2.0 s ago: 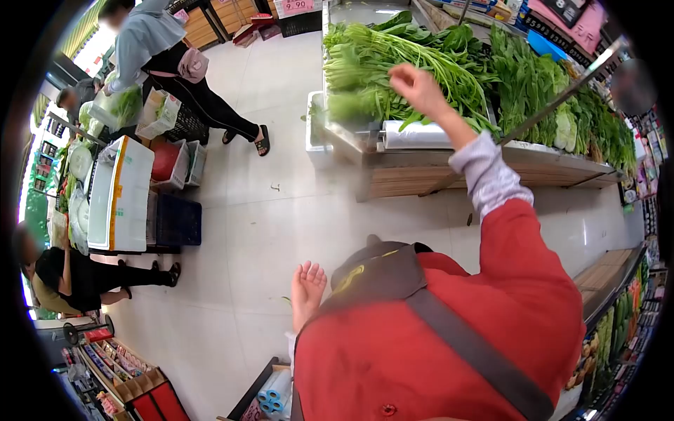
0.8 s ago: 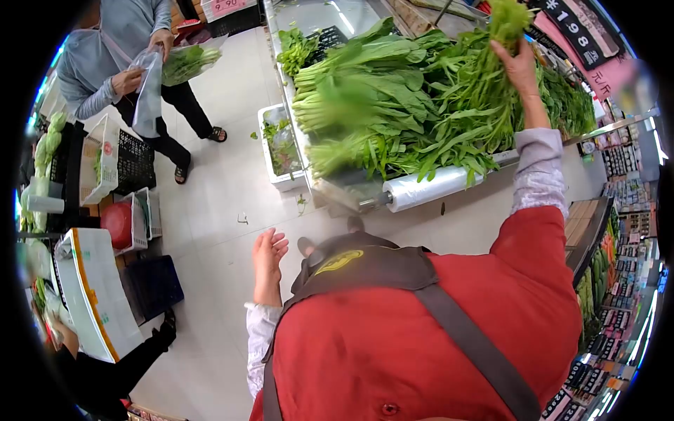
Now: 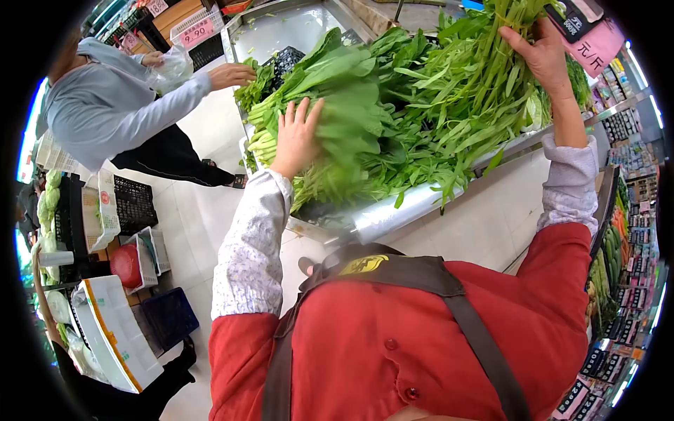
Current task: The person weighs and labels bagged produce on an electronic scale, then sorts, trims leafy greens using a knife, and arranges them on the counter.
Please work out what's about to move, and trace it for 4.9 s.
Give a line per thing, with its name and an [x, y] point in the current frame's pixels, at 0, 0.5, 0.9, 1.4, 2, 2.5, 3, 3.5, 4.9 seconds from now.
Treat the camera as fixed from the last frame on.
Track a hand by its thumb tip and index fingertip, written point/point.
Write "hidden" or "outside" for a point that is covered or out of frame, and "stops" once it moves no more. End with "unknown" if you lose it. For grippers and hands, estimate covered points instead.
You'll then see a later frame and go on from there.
bunch of thin-stemmed water spinach: [500, 72] [397, 116] [368, 151] [363, 148] [349, 179] [358, 229] [358, 229] hidden hidden
clear bag of pale lettuce: [168, 72] [168, 72] [168, 72] [168, 72] [168, 72] [168, 72] [168, 72] [168, 72] outside
left hand: [320, 145]/[321, 98] [307, 124]/[308, 89] [304, 116]/[305, 82] [306, 117]/[307, 83] [301, 240]/[276, 226] [351, 381]/[342, 379] [402, 401]/[398, 401] [439, 386]/[437, 383] [506, 412]/[504, 413]
right hand: [502, 30]/outside [403, 123]/[382, 99] [372, 170]/[341, 138] [311, 180]/[307, 158] [320, 203]/[293, 182] [323, 384]/[310, 387] outside outside outside

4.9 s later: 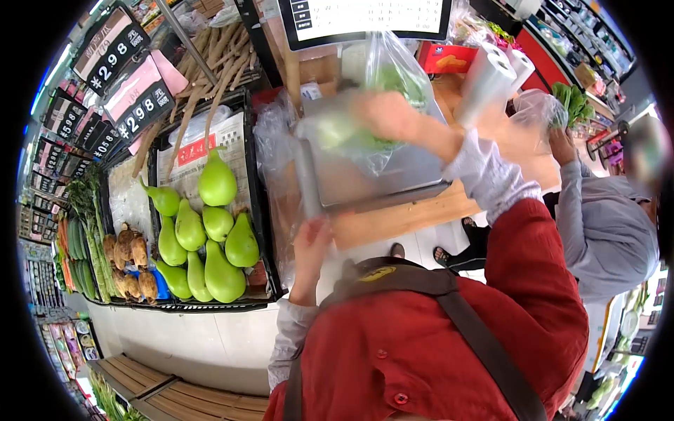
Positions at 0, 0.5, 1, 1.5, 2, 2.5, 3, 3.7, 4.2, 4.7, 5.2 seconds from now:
clear bag of pale lettuce: [385, 100] [384, 108] [349, 123] [354, 125] [354, 125] [354, 125] [358, 128] [357, 124] [363, 118] [444, 118] [537, 132]
left hand: [324, 226]/[323, 217] [372, 165]/[350, 132] [354, 187]/[337, 172] [345, 221]/[336, 206] [375, 171]/[357, 154] [385, 160]/[365, 156] [380, 158]/[366, 178] [364, 171]/[363, 189] [368, 119]/[354, 126] [420, 116]/[417, 111] [444, 157]/[442, 142]
right hand: [362, 120]/[361, 111] [411, 164]/[400, 153] [408, 42]/[405, 33] [361, 11]/outside [473, 185]/[472, 180] [459, 189]/[461, 178] [454, 190]/[456, 189] [388, 136]/[399, 122] [390, 95]/[403, 79] [482, 42]/[476, 50] [543, 77]/[539, 79]

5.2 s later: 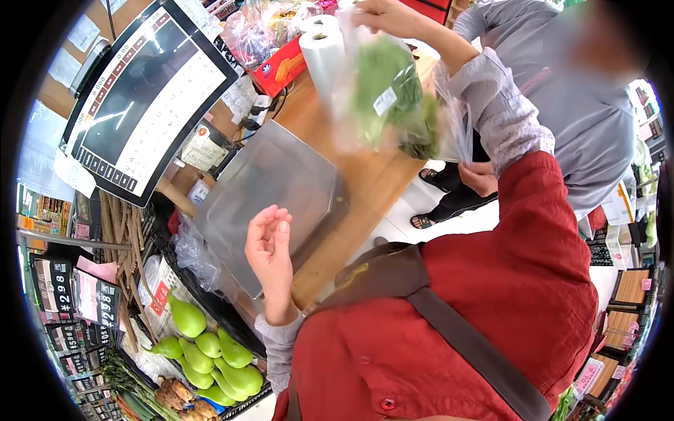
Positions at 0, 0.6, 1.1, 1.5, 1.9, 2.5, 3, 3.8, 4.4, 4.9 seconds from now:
clear bag of pale lettuce: [381, 89] [373, 99] [372, 130] stops
small dark leafy greens with clear bag: [427, 128] [427, 128] [396, 180] [239, 205] [260, 215] [266, 204] stops
left hand: [283, 223]/[274, 208] [280, 250]/[276, 241] [298, 257]/[291, 247] [275, 280]/[269, 268] [257, 301]/[253, 294] [265, 291]/[264, 283] [257, 321]/[256, 314] [256, 299]/[257, 293] [236, 265]/[233, 260] [239, 273]/[235, 269]
right hand: [351, 19]/[353, 22] [372, 110]/[371, 104] [422, 162]/[411, 152] [214, 167]/[232, 177] [269, 166]/[273, 161] [172, 175]/[165, 164] [131, 143]/[132, 135] [183, 128]/[187, 115] [362, 196]/[357, 180] [359, 212]/[359, 206]

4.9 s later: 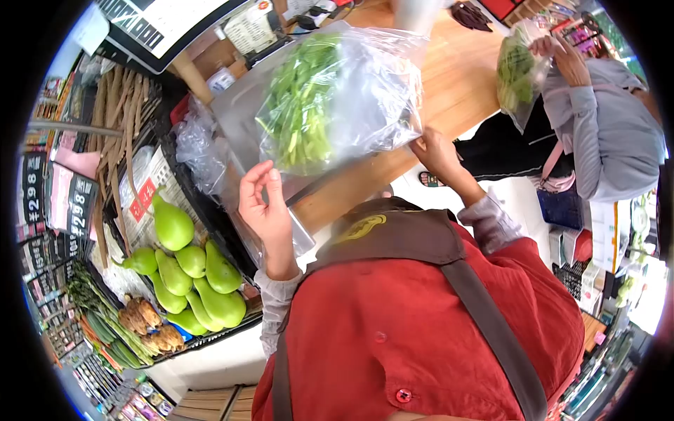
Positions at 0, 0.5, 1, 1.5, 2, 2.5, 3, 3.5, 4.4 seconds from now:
small dark leafy greens with clear bag: [316, 102] [315, 97] [320, 91] [470, 24] [477, 58] [575, 102] [575, 102] hidden hidden
left hand: [273, 173]/[267, 166] [315, 166]/[300, 152] [343, 160]/[320, 128] [319, 174]/[305, 151] [394, 161]/[392, 153] [441, 178]/[438, 171] [493, 233]/[491, 226] [533, 296]/[533, 294] [568, 295]/[566, 294]
right hand: [416, 145]/[416, 139] [309, 126]/[316, 100] [402, 30]/[418, 23] unknown

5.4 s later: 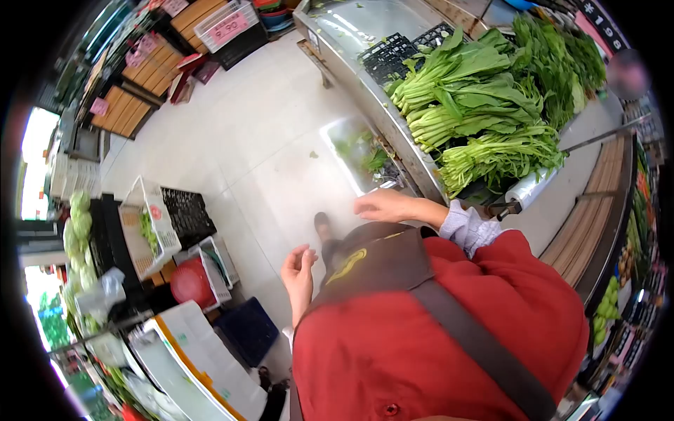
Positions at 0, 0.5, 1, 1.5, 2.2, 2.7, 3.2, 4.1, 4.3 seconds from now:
small bundle of broad-leaf choy sum: [448, 72] [448, 72] [448, 72] [448, 72] [448, 72] [455, 69] [450, 57] outside [389, 0]
left hand: [308, 251]/[308, 247] [315, 117]/[315, 117] [359, 80]/[349, 81] [355, 86]/[352, 88] [387, 91]/[382, 87] [424, 102]/[426, 78] [430, 74]/[435, 79] [370, 16]/[392, 33] [368, 33]/[376, 36]
right hand: [363, 217]/[360, 212] [377, 176]/[377, 173] [405, 137]/[407, 133] [436, 83]/[447, 84] [447, 95]/[450, 93] [378, 125]/[381, 126] [377, 119]/[381, 117] [386, 99]/[388, 98] [399, 106]/[403, 106]

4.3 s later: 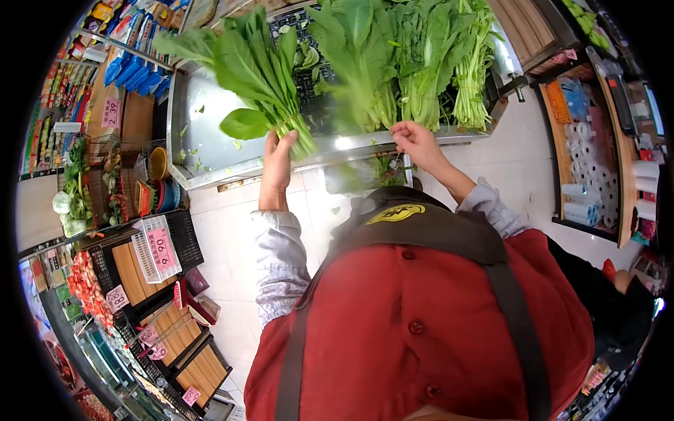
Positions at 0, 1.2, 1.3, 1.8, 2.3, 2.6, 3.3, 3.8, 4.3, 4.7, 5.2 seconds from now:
small bundle of broad-leaf choy sum: [263, 84] [297, 83] stops
bundle of broad-leaf choy sum: [358, 63] [358, 63] [358, 63] [360, 60] [360, 53] [360, 50] [333, 54] [354, 61] [368, 59] stops
large bundle of broad-leaf choy sum: [424, 68] [428, 61] [428, 61] [431, 65] [429, 60] [432, 61] [462, 51] [449, 41] [422, 54] [429, 62] [428, 54]
left hand: [290, 129]/[289, 119] [328, 135]/[292, 128] [329, 136]/[292, 129] [374, 113]/[344, 106] [392, 97]/[346, 94] [378, 99]/[367, 97] [327, 87]/[342, 88] [372, 99]/[358, 88] [415, 90]/[392, 73] [429, 94]/[429, 78] [433, 89]/[421, 75]
right hand: [395, 137]/[393, 131] [402, 109]/[444, 99] [400, 107]/[440, 99] [409, 102]/[435, 98] [413, 100]/[436, 93] [422, 99]/[437, 91] [489, 81]/[477, 74] [490, 80]/[465, 71] [454, 87]/[436, 77] [443, 100]/[450, 79] [461, 85]/[465, 78]

